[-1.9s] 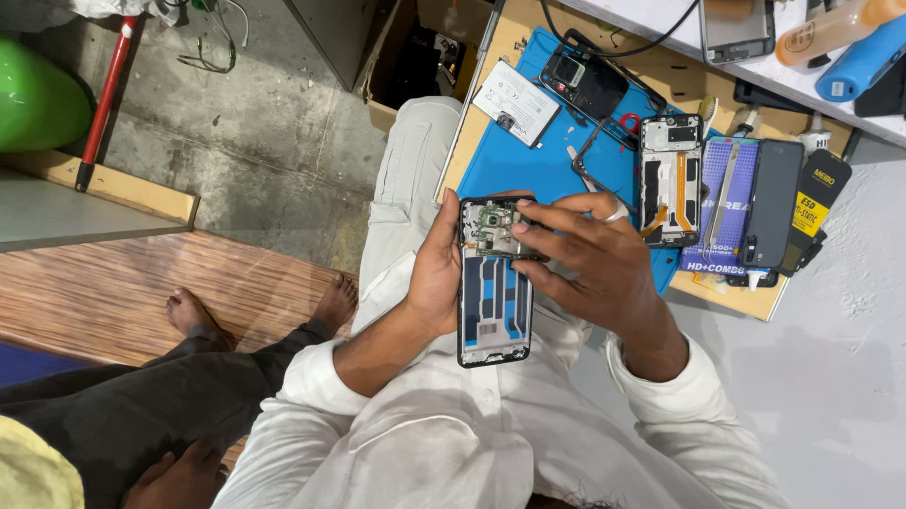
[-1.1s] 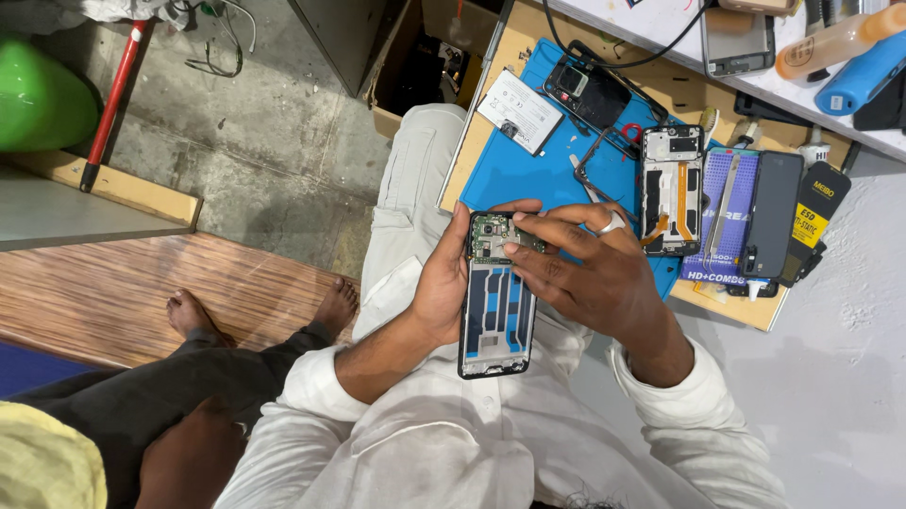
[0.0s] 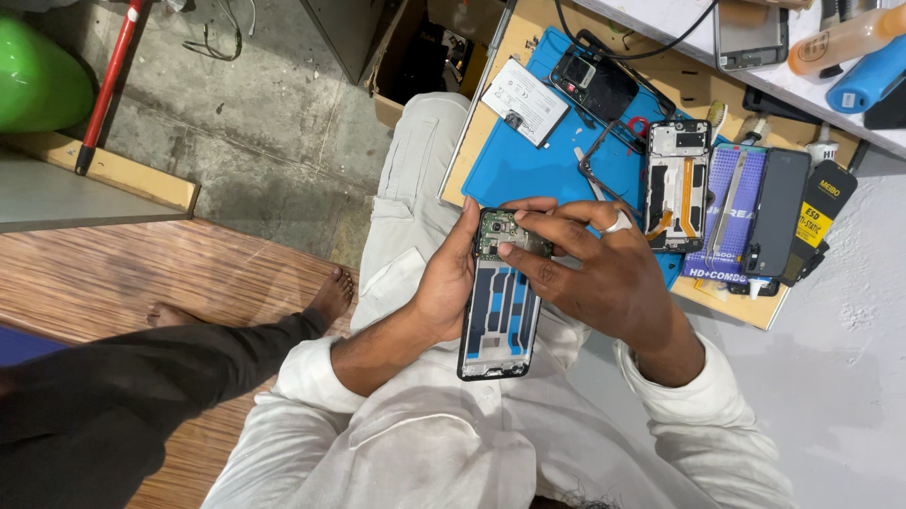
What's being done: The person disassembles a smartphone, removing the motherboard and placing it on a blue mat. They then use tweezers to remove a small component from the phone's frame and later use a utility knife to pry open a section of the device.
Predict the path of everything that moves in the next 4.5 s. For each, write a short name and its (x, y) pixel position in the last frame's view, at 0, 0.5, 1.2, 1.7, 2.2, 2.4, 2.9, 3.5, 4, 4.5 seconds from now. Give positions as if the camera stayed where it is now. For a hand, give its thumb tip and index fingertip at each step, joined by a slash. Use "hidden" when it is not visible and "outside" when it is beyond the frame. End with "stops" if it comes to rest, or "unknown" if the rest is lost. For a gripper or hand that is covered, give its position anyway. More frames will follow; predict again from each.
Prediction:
phone frame with blue adhesive strips: (504, 297) (502, 301) (506, 302) (504, 309) (500, 306) (502, 307) (508, 318) (506, 296) stops
green phone motherboard: (511, 236) (509, 240) (513, 244) (513, 250) (506, 247) (508, 245) (522, 260) (505, 243) (508, 250) (512, 255)
left hand: (469, 193)/(535, 206) (464, 198)/(549, 206) (467, 204)/(554, 212) (476, 214)/(549, 222) (462, 210)/(548, 217) (466, 212)/(536, 217) (525, 313)/(549, 241) (516, 264)/(529, 235) (523, 263)/(532, 250) (530, 269)/(529, 257)
right hand: (523, 265)/(502, 251) (522, 274)/(502, 254) (525, 277)/(513, 264) (531, 286)/(501, 266) (523, 286)/(488, 265) (518, 281)/(488, 264) (538, 283)/(502, 276) (546, 266)/(551, 214) (533, 251)/(538, 228) (555, 247)/(550, 230)

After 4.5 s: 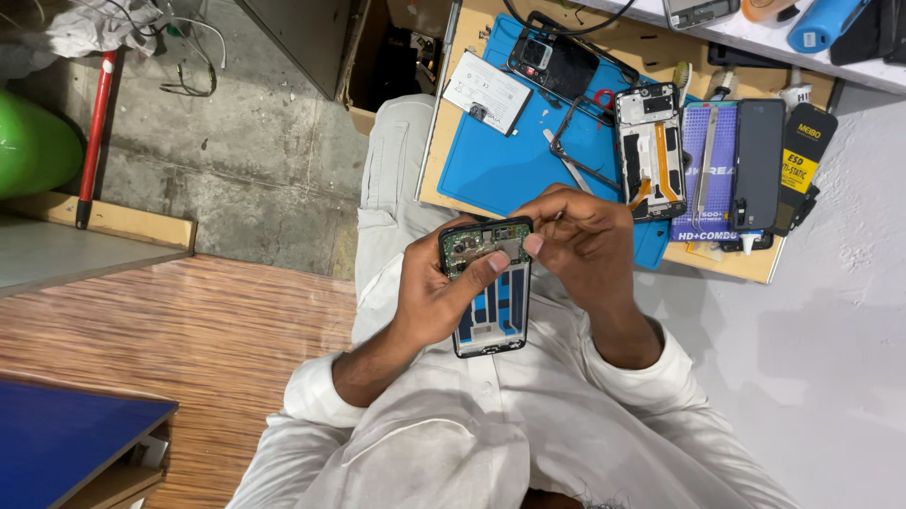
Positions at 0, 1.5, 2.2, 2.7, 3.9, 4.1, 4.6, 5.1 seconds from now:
phone frame with blue adhesive strips: (490, 293) (494, 272) (491, 293) (491, 293) (491, 296) (492, 289) (488, 274) (490, 296)
left hand: (503, 257)/(503, 246) (512, 277)/(512, 258) (499, 259)/(498, 234) (491, 255)/(494, 230) (485, 254)/(495, 228) (487, 257)/(495, 232) (491, 266)/(496, 246) (486, 253)/(489, 230)
right hand: (528, 232)/(520, 215) (521, 278)/(535, 254) (514, 252)/(513, 209) (514, 247)/(513, 206) (515, 244)/(516, 204) (516, 250)/(516, 211) (515, 265)/(517, 232) (514, 254)/(522, 207)

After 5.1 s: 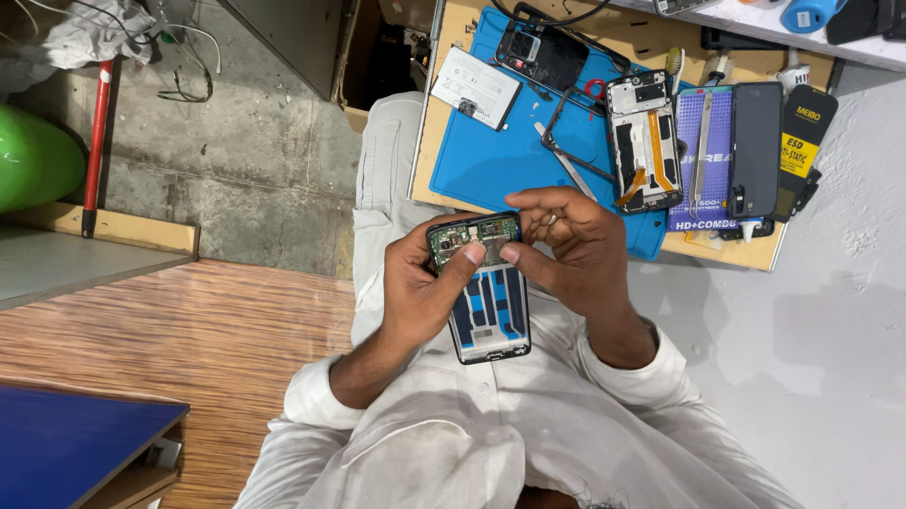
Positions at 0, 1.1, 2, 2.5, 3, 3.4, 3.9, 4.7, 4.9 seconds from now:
phone frame with blue adhesive strips: (483, 293) (485, 279) (492, 284) (494, 280) (493, 261) (493, 261) (489, 263) (487, 272) (491, 272)
green phone motherboard: (476, 242) (476, 244) (486, 250) (491, 230) (488, 208) (489, 210) (481, 206) (480, 214) (484, 216)
phone frame with orange flex cables: (644, 141) (644, 141) (644, 141) (644, 141) (646, 148) (652, 149) (675, 190) (689, 229) (682, 227)
left hand: (477, 250)/(480, 225) (472, 247)/(483, 226) (491, 256)/(495, 231) (446, 208)/(512, 196) (443, 190)/(503, 179) (443, 192)/(502, 178) (432, 190)/(493, 170) (428, 197)/(491, 178) (431, 199)/(497, 177)
right hand: (505, 249)/(511, 201) (512, 259)/(514, 209) (520, 235)/(521, 228) (524, 222)/(522, 208) (600, 199)/(686, 151) (616, 193)/(699, 148) (626, 234)/(755, 189) (631, 275)/(780, 237) (628, 277)/(774, 240)

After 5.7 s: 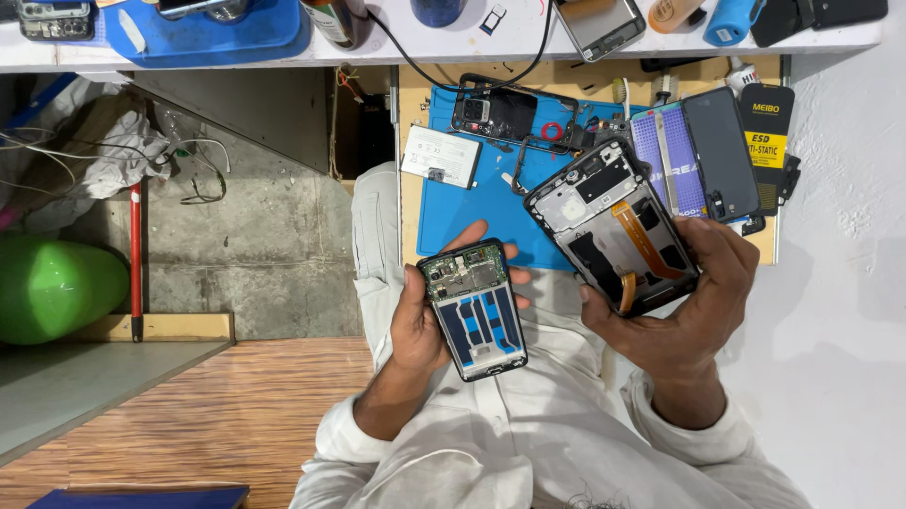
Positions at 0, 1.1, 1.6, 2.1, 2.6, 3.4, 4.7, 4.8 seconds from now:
green phone motherboard: (463, 271) (459, 270) (458, 270) (459, 269) (453, 262) (449, 246) (457, 252) (458, 254)
phone frame with orange flex cables: (613, 229) (610, 233) (609, 233) (606, 231) (596, 228) (581, 197) (565, 179) (565, 179)
left hand: (406, 266)/(481, 223) (403, 268)/(477, 223) (400, 267)/(475, 224) (399, 262)/(475, 222) (396, 258)/(468, 215) (386, 233)/(466, 201) (403, 237)/(476, 208) (403, 238)/(477, 209)
right hand: (589, 279)/(694, 227) (581, 285)/(691, 230) (579, 285)/(689, 230) (580, 283)/(685, 226) (576, 282)/(670, 228) (568, 243)/(633, 190) (486, 293)/(489, 254) (481, 286)/(480, 255)

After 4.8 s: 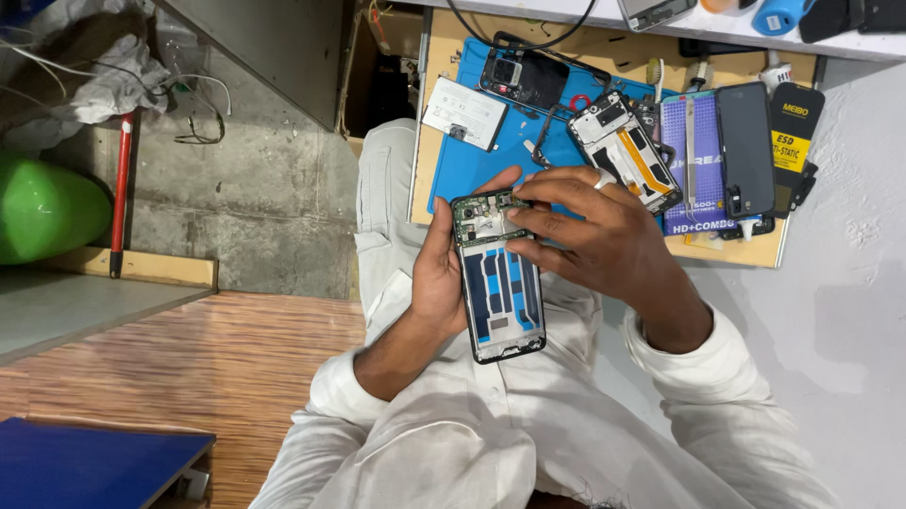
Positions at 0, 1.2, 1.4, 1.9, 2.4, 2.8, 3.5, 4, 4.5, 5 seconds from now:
phone frame with blue adhesive strips: (500, 277) (492, 289) (491, 292) (480, 303) (472, 314) (481, 298) (485, 285) (492, 293) (494, 294) (498, 298)
green phone motherboard: (490, 218) (560, 212) (609, 174) (559, 180) (528, 192) stops
left hand: (433, 195)/(513, 175) (428, 203)/(513, 181) (426, 201)/(515, 184) (430, 199)/(515, 189) (439, 204)/(520, 199) (421, 202)/(508, 191) (420, 214)/(504, 190) (438, 226)/(511, 203) (442, 229)/(510, 207) (450, 234)/(515, 215)
right hand: (509, 253)/(516, 220) (582, 225)/(599, 217) (631, 184)/(642, 181) (577, 196)/(585, 195) (541, 207)/(549, 200) (534, 204)/(534, 195) (515, 259)/(529, 234) (505, 238)/(516, 223) (502, 245)/(517, 223) (506, 247)/(526, 228)

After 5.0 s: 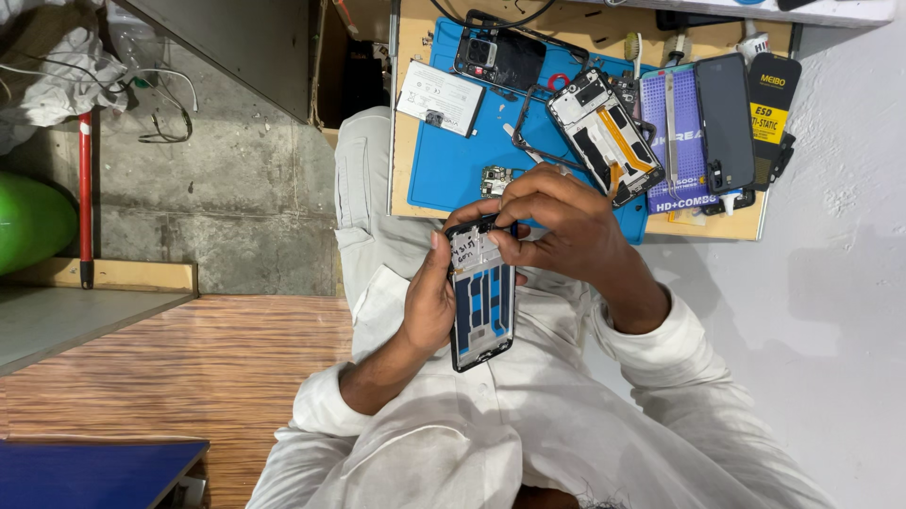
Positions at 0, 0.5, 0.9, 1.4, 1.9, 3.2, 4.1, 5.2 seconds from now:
phone frame with blue adhesive strips: (481, 293) (483, 295) (481, 300) (482, 319) (481, 316) (487, 322) stops
left hand: (428, 230)/(495, 206) (429, 228)/(498, 208) (426, 237)/(496, 212) (429, 248)/(507, 229) (422, 247)/(503, 224) (443, 268)/(507, 237) stops
right hand: (487, 240)/(507, 219) (486, 237)/(508, 217) (490, 253)/(503, 223) (498, 266)/(509, 249) (493, 271)/(505, 245) (509, 246)/(511, 249) (491, 272)/(504, 263) (491, 260)/(510, 264)

